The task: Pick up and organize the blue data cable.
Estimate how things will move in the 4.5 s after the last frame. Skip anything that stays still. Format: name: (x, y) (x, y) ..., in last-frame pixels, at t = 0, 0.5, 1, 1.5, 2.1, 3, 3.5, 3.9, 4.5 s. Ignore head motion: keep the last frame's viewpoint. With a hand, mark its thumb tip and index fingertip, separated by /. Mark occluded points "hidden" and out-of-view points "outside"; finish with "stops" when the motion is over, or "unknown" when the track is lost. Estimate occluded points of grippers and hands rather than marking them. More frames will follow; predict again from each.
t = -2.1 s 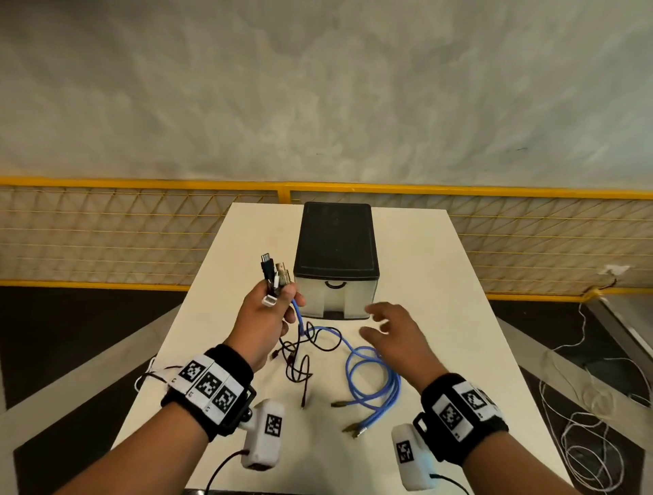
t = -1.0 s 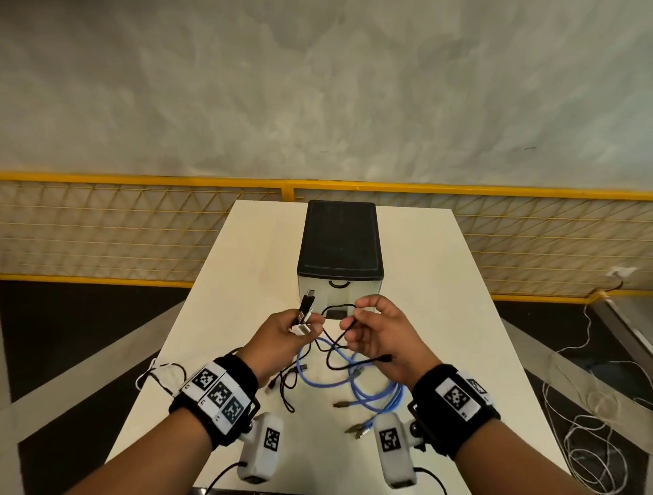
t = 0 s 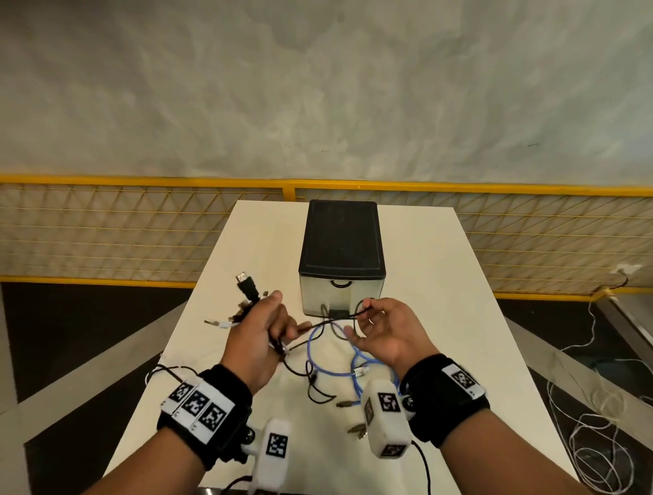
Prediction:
blue data cable: (352, 365) (341, 348) (348, 320) (339, 319) (352, 352) (361, 376) (352, 385) (364, 387) (343, 343)
bunch of black and white cables: (267, 327) (247, 321) (306, 344) (302, 350) (295, 353) (174, 352) (322, 351) (261, 352) (177, 328)
left hand: (279, 291)/(274, 322) (274, 298)/(269, 313) (326, 329)/(326, 345) (326, 356)/(324, 358) (322, 355)/(316, 353) (205, 340)/(190, 351) (341, 358)/(345, 349) (287, 351)/(276, 357) (203, 312)/(194, 309)
right hand: (367, 308)/(367, 304) (357, 305)/(357, 313) (330, 330)/(320, 337) (346, 306)/(323, 321) (327, 319)/(298, 337) (381, 311)/(380, 313) (339, 319)/(319, 333) (366, 317)/(358, 320) (321, 335)/(312, 330)

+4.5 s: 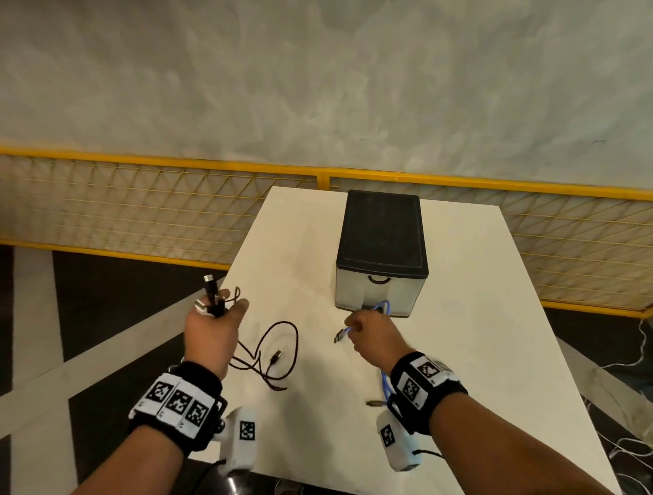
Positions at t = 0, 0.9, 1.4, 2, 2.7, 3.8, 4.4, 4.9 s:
blue data cable: (380, 342) (408, 362) (401, 378) (415, 361) (414, 387) (406, 379) (369, 349) (341, 361)
bunch of black and white cables: (216, 311) (342, 292) (345, 302) (177, 253) (354, 330) (329, 317) (311, 310) (269, 288)
left hand: (242, 298)/(233, 294) (378, 309)/(355, 298) (369, 287)/(361, 310) (212, 234)/(205, 252) (383, 335)/(383, 308) (352, 316)/(350, 300) (329, 309)/(328, 278) (296, 271)/(298, 280)
right hand: (356, 331)/(346, 324) (378, 281)/(381, 277) (384, 330)/(386, 342) (425, 357)/(427, 359) (382, 342)/(379, 350) (390, 394)/(393, 401) (397, 373)/(397, 381) (366, 343)/(367, 342)

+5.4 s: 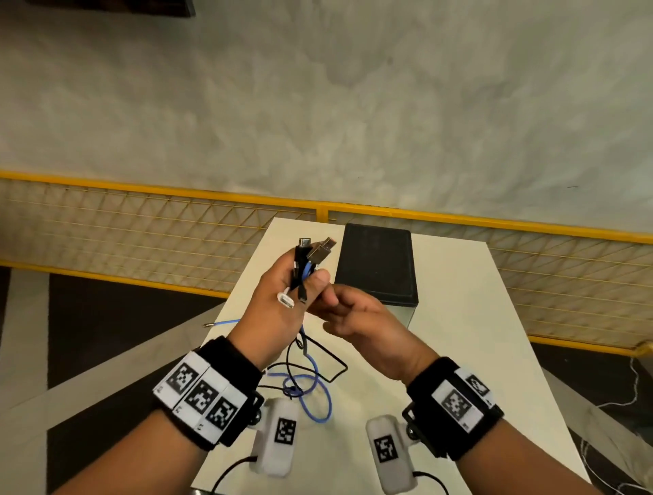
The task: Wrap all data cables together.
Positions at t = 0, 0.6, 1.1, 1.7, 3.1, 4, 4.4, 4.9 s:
blue data cable: (311, 378) (352, 346) (383, 324) (409, 314) (413, 356) (389, 336) (384, 332) (379, 337)
bunch of black and white cables: (299, 286) (367, 299) (395, 296) (409, 307) (403, 349) (379, 332) (373, 323) (369, 325)
left hand: (326, 271)/(332, 252) (390, 296)/(392, 271) (367, 387)/(373, 359) (344, 373)/(349, 377) (386, 273)/(407, 281) (410, 326)/(413, 319) (394, 293)/(402, 307) (381, 260)/(373, 296)
right hand: (331, 331)/(313, 305) (348, 314)/(333, 292) (416, 252)/(427, 239) (450, 254)/(468, 246) (386, 322)/(382, 333) (362, 362)/(355, 342) (372, 347)/(378, 359) (362, 362)/(370, 369)

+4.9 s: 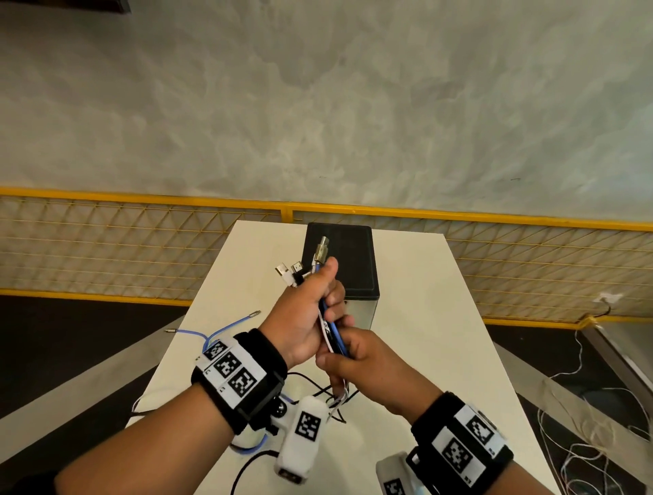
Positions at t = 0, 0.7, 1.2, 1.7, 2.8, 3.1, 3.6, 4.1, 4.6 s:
blue data cable: (335, 332) (322, 329) (312, 373) (320, 377) (341, 316) (341, 313) (340, 323) (339, 301) (335, 282)
bunch of black and white cables: (324, 322) (309, 319) (301, 347) (320, 361) (334, 306) (336, 305) (337, 312) (335, 291) (329, 267)
left hand: (332, 257)/(325, 293) (288, 234)/(288, 272) (341, 312)/(324, 331) (358, 362)/(350, 364) (359, 290)/(360, 293) (370, 300)/(370, 295) (363, 301)/(360, 300) (363, 280)/(358, 291) (359, 253)/(347, 261)
right hand: (320, 358)/(328, 364) (339, 373)/(335, 386) (321, 363)/(335, 365) (336, 350)/(346, 331) (348, 298)/(347, 293) (338, 312)/(345, 281) (343, 359)/(353, 271) (334, 350)/(360, 269) (356, 472)/(345, 449)

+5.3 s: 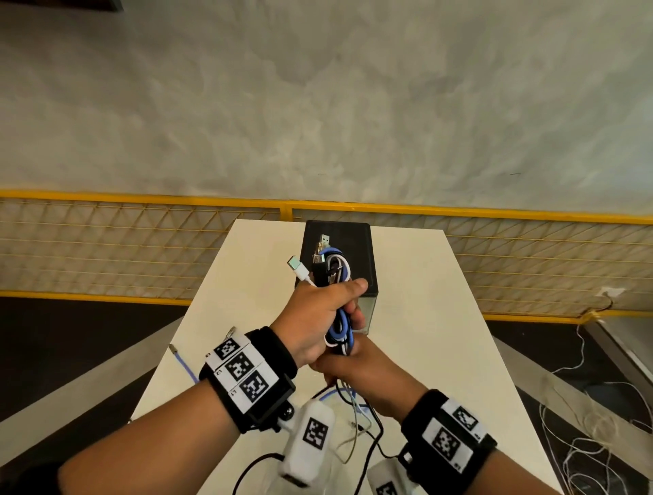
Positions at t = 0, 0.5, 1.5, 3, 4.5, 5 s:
blue data cable: (339, 311) (314, 357) (329, 374) (330, 304) (321, 298) (321, 367)
bunch of black and white cables: (335, 296) (314, 326) (327, 366) (330, 304) (317, 293) (314, 360)
left hand: (364, 283)/(350, 301) (351, 328)/(319, 329) (352, 379)/(350, 368) (353, 312)/(358, 303) (346, 284)/(328, 301) (338, 363)/(326, 362)
right hand: (314, 364)/(315, 359) (328, 397)/(345, 397) (362, 352)/(353, 343) (361, 286)/(367, 254) (314, 404)/(308, 405) (347, 389)/(358, 381)

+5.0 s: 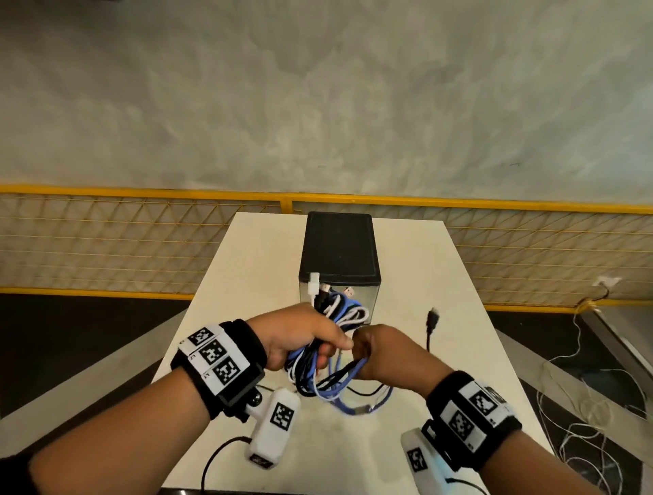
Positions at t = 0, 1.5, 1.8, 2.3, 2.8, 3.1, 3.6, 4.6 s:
blue data cable: (329, 352) (335, 331) (337, 327) (327, 314) (333, 311) (337, 310) (337, 318) (305, 287)
bunch of black and white cables: (321, 345) (330, 334) (333, 332) (316, 321) (325, 314) (330, 315) (332, 323) (300, 289)
left hand: (346, 347)/(335, 346) (333, 361)/(334, 348) (334, 357)/(337, 314) (335, 337)/(335, 325) (346, 317)/(345, 308) (356, 316)/(356, 307) (368, 326)/(365, 323) (323, 285)/(319, 294)
right hand: (354, 374)/(365, 365) (341, 351)/(330, 338) (347, 346)/(341, 338) (370, 340)/(364, 334) (348, 314)/(344, 318) (341, 344)/(335, 328) (342, 367)/(316, 337) (338, 391)/(337, 389)

